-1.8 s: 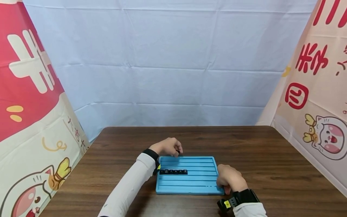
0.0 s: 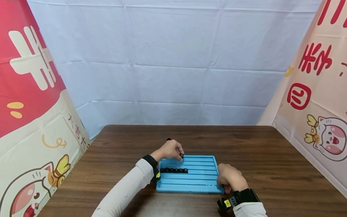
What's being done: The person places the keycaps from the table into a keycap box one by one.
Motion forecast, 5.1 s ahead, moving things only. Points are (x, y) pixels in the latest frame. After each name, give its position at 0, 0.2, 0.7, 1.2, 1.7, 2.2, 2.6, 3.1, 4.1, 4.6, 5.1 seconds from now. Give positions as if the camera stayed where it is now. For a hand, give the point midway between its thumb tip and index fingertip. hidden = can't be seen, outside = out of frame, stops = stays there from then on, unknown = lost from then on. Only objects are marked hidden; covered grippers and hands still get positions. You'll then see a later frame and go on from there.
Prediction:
black keycap: (182, 156) (183, 156) (183, 157) (186, 161) (192, 168) (191, 169) stops
left hand: (186, 158) (187, 158) (188, 159) (191, 163) (196, 169) (195, 170) stops

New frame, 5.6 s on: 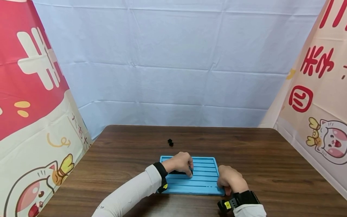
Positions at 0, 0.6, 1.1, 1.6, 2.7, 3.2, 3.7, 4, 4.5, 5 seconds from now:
left hand: (196, 172) (195, 164) (192, 160) (189, 157) (180, 147) (176, 144) (174, 143) (174, 144) (171, 146) (170, 147)

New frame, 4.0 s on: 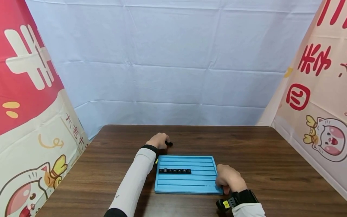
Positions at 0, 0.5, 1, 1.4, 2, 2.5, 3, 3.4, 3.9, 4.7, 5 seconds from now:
black keycap: (166, 143) hidden hidden hidden hidden hidden hidden (176, 151) (178, 153) (180, 156) (180, 156)
left hand: (172, 144) (169, 146) (168, 146) (168, 147) (174, 146) (175, 146) (178, 148) (180, 152) (182, 155) (186, 158) (186, 159)

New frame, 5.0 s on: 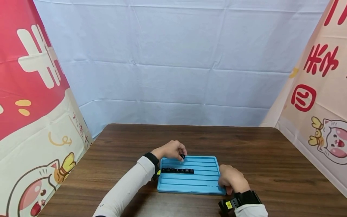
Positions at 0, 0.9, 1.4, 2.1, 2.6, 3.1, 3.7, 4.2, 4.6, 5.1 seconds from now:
black keycap: (183, 156) (184, 157) (185, 158) (186, 155) (187, 156) (188, 157) (193, 164) (197, 167) (197, 169) (197, 171)
left hand: (188, 159) (189, 158) (190, 160) (190, 157) (191, 158) (192, 160) (197, 166) (200, 169) (201, 171) (200, 173)

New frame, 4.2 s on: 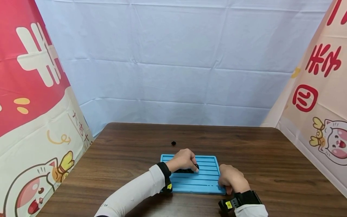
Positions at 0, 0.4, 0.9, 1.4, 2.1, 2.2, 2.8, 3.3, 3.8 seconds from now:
left hand: (200, 169) (201, 171) (201, 173) (201, 174) (200, 173) (200, 173) (202, 170) (203, 169) (197, 161)

